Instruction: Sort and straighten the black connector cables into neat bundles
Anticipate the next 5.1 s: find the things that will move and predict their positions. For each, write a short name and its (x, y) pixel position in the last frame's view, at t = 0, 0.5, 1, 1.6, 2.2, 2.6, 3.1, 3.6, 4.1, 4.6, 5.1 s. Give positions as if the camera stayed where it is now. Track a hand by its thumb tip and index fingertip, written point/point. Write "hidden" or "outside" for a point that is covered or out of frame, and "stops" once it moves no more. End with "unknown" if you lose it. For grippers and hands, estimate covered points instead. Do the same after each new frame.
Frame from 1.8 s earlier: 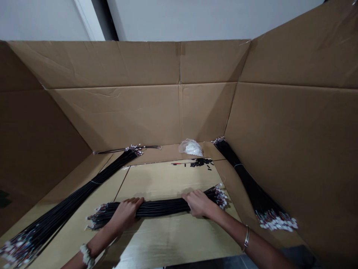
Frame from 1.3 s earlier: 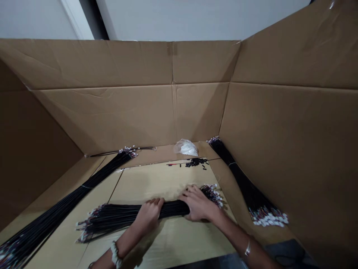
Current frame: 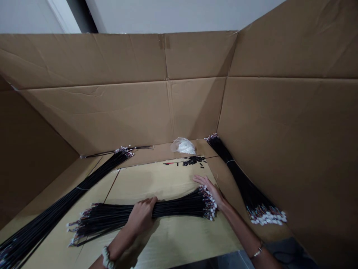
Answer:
black cable bundle with white connectors: (147, 211) (145, 210) (145, 209) (158, 209) (158, 211) (157, 211) (155, 208) (141, 205) stops
left hand: (149, 218)/(157, 207) (152, 215)/(159, 207) (153, 214)/(160, 204) (123, 220)/(132, 211) (115, 218)/(127, 210) (115, 215)/(125, 210) (111, 214)/(122, 207) (99, 218)/(113, 203) (178, 201)/(180, 190) (176, 198)/(178, 192) (191, 201)/(189, 181)
right hand: (205, 176)/(191, 176) (203, 175)/(189, 178) (186, 209)/(179, 199) (198, 207)/(192, 202) (208, 205)/(201, 201) (209, 206)/(199, 200) (208, 204)/(198, 198) (190, 196)/(182, 190) (187, 193)/(180, 187) (192, 193)/(187, 187) (194, 195)/(187, 186)

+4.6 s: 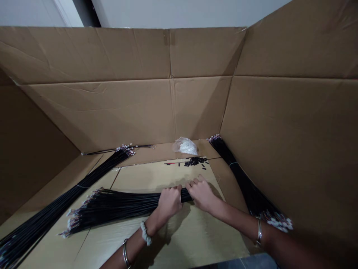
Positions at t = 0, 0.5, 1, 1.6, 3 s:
black cable bundle with white connectors: (140, 204) (140, 205) (138, 205) (136, 203) (133, 201)
left hand: (177, 200)/(179, 193) (193, 203)/(191, 183) (188, 200)/(193, 186) (184, 198)/(186, 189) (181, 194)/(184, 187)
right hand: (194, 195)/(188, 189) (195, 198)/(188, 187) (193, 171)/(186, 183) (217, 183)/(215, 184) (198, 184)/(198, 183)

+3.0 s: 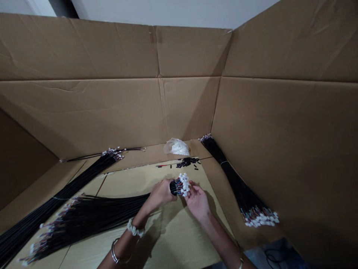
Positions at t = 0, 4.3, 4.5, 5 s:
right hand: (190, 185)/(190, 184) (181, 204)/(173, 187) (182, 209)/(173, 191) (181, 197)/(171, 185)

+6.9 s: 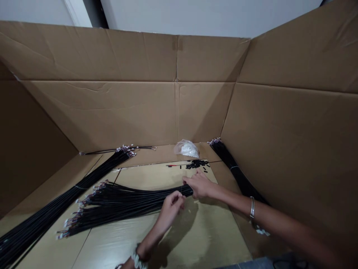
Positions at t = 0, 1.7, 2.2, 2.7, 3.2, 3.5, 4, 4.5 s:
black cable bundle with white connectors: (139, 203) (157, 192) (158, 195) (160, 199) (158, 199) (157, 200) (156, 200) (160, 203)
thin rubber band: (183, 194) (155, 191) (151, 193) (159, 195) hidden hidden hidden (160, 203)
left hand: (186, 196)/(182, 203) (152, 198)/(150, 204) (145, 198)/(143, 206) (155, 193)/(155, 197) (160, 214)/(166, 188) (165, 214)/(168, 195) (167, 217)/(169, 193) (144, 219)/(151, 196)
right hand: (195, 195)/(184, 183) (201, 190)/(194, 185) (205, 188)/(197, 184) (204, 193)/(198, 192) (204, 189)/(198, 189) (205, 189)/(199, 188) (204, 186)/(198, 186) (213, 199)/(204, 191)

